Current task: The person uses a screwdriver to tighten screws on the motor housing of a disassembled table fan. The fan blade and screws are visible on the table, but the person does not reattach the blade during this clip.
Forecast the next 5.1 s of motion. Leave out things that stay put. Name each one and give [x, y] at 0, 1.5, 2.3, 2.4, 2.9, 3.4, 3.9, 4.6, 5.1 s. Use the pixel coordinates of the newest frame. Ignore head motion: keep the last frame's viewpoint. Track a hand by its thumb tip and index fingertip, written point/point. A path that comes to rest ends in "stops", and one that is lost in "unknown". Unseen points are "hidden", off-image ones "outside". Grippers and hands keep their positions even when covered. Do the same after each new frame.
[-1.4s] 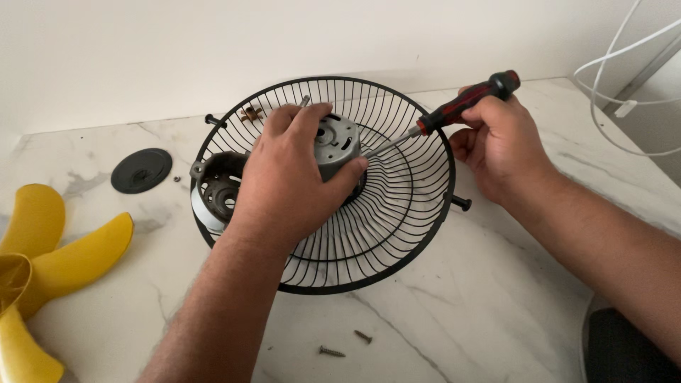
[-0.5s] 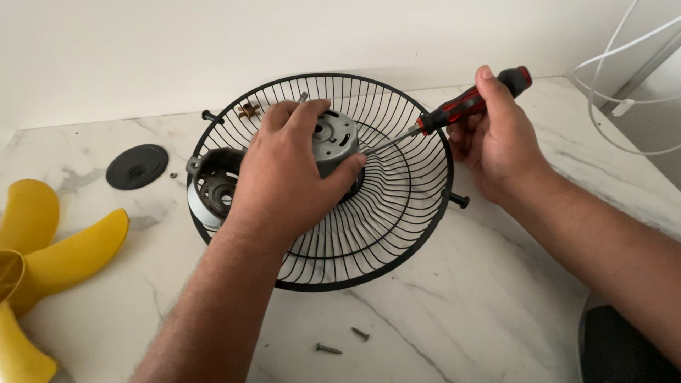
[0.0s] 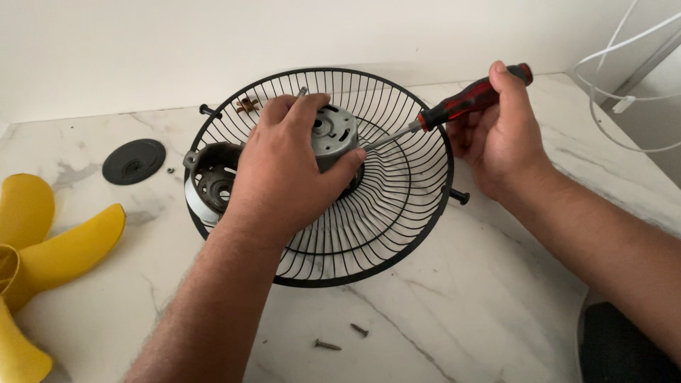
right hand: [500, 66]/[463, 105] [476, 98]/[458, 86] [478, 70]/[473, 101] [484, 66]/[473, 100] [498, 57]/[469, 103] [470, 80]/[469, 92] [479, 76]/[473, 94] [490, 91]/[487, 78] [489, 87]/[489, 75]

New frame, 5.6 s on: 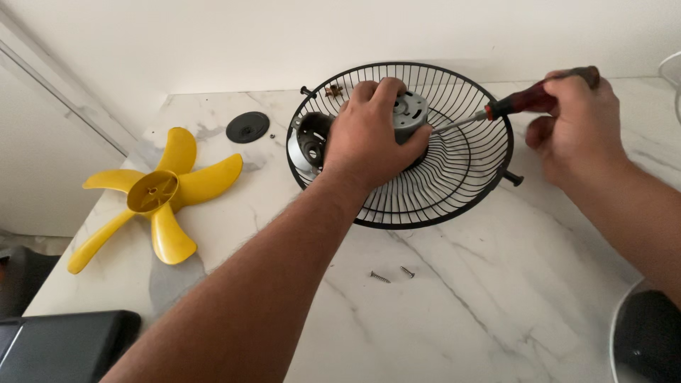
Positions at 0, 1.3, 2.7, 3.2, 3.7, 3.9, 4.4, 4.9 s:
right hand: [555, 80]/[556, 79] [560, 75]/[553, 83] [555, 68]/[541, 87] [556, 69]/[541, 87] [555, 71]/[540, 88] [560, 85]/[544, 79] [557, 81]/[539, 84] [554, 67]/[554, 83]

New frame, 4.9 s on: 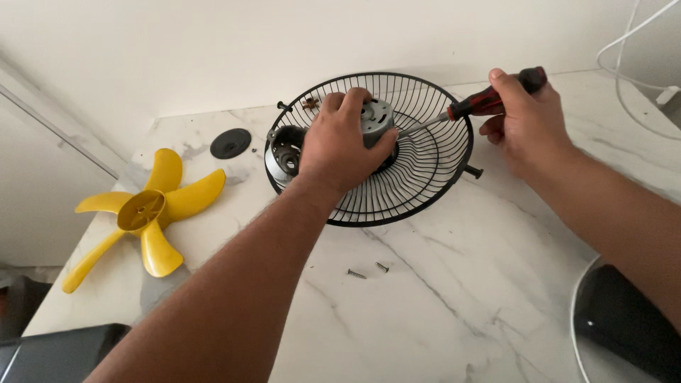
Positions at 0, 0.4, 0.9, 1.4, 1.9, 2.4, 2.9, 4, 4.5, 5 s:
left hand: [392, 136]/[365, 101] [397, 145]/[369, 107] [390, 172]/[368, 99] [389, 181]/[368, 104] [385, 184]/[367, 106] [386, 183]/[366, 107] [386, 184]/[363, 108] [388, 183]/[364, 103] [381, 177]/[360, 106] [381, 174]/[357, 111]
right hand: [498, 72]/[502, 87] [507, 74]/[498, 85] [509, 68]/[504, 85] [515, 85]/[506, 86] [503, 82]/[495, 94] [509, 73]/[503, 90] [510, 82]/[495, 87] [506, 77]/[507, 86] [500, 88]/[491, 91] [503, 86]/[493, 84]

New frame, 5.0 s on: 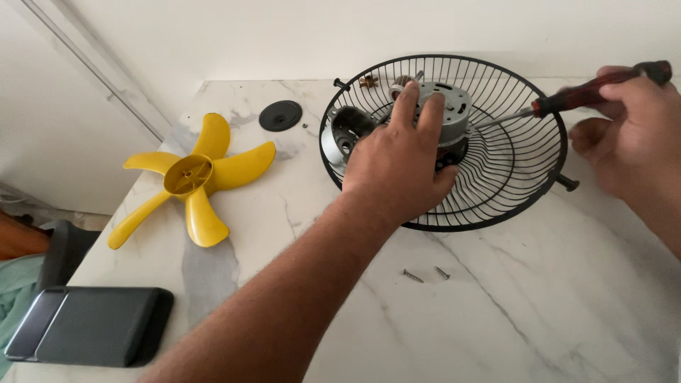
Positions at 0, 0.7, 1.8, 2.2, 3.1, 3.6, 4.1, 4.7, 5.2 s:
right hand: [616, 80]/[602, 77] [631, 69]/[602, 91] [600, 93]/[591, 90] [596, 80]/[576, 97] [614, 79]/[590, 95] [608, 82]/[598, 91] [610, 82]/[588, 96] [617, 79]/[604, 73] [608, 85]/[603, 69]

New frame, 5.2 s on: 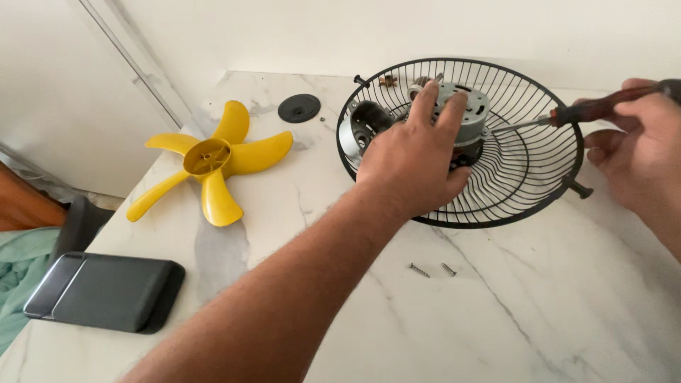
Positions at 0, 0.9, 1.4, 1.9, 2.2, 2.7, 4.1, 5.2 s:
red and black screwdriver: [584, 111] [587, 109] [586, 108] [584, 105] [585, 108] [586, 111] [580, 105] [572, 102]
right hand: [631, 100]/[626, 84] [652, 79]/[618, 110] [638, 85]/[611, 106] [628, 86]/[607, 99] [635, 77]/[614, 104] [630, 87]/[608, 103] [625, 79]/[622, 88] [621, 91]/[612, 88]

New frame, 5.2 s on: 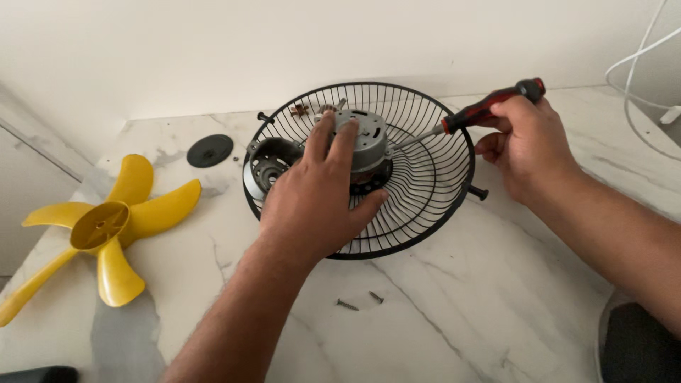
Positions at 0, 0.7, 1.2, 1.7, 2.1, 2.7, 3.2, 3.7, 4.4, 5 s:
right hand: [501, 105]/[495, 102] [500, 103]/[493, 100] [504, 95]/[500, 94] [493, 104]/[498, 96] [502, 98]/[505, 95] [516, 98]/[508, 93] [511, 95]/[510, 96] [509, 84]/[502, 106] [511, 86]/[507, 107] [520, 92]/[511, 103]

